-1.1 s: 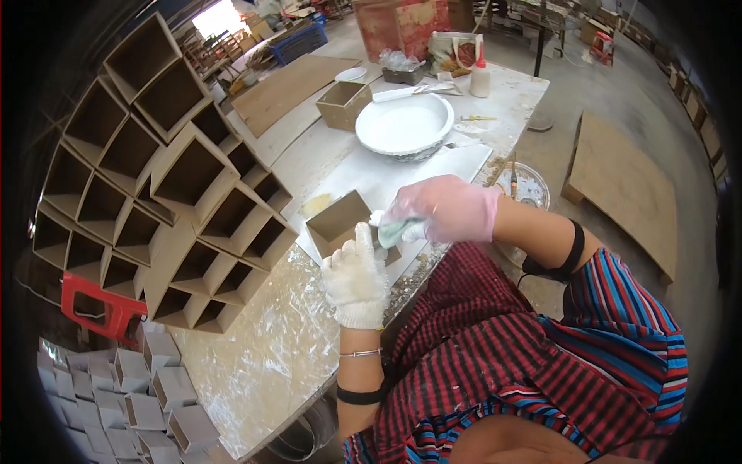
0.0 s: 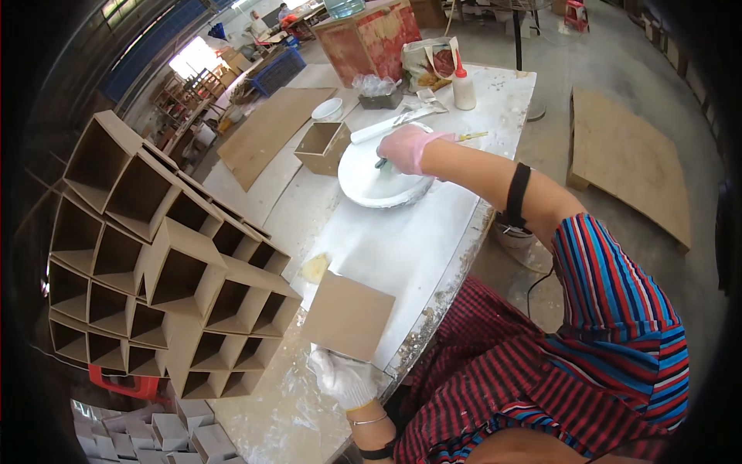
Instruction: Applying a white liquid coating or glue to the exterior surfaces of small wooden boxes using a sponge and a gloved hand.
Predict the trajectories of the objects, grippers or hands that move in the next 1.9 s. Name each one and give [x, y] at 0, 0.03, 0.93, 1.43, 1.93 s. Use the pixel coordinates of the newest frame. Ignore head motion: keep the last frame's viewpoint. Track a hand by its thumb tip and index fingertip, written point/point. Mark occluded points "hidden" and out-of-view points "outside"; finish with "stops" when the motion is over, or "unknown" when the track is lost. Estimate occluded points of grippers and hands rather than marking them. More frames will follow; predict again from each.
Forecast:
small brown wooden box: [348, 317] [347, 317] [316, 316] [311, 316] [319, 322]
green sponge: [381, 164] [381, 165] [401, 151] [332, 349] [310, 289]
left hand: [314, 352]/[321, 325] [311, 355]/[319, 328] [296, 335]/[303, 313] [320, 313]/[306, 297] [327, 310]/[305, 300]
right hand: [403, 159]/[391, 156] [405, 160]/[392, 158] [390, 143]/[383, 144] [348, 335]/[311, 320] [336, 313]/[300, 304]

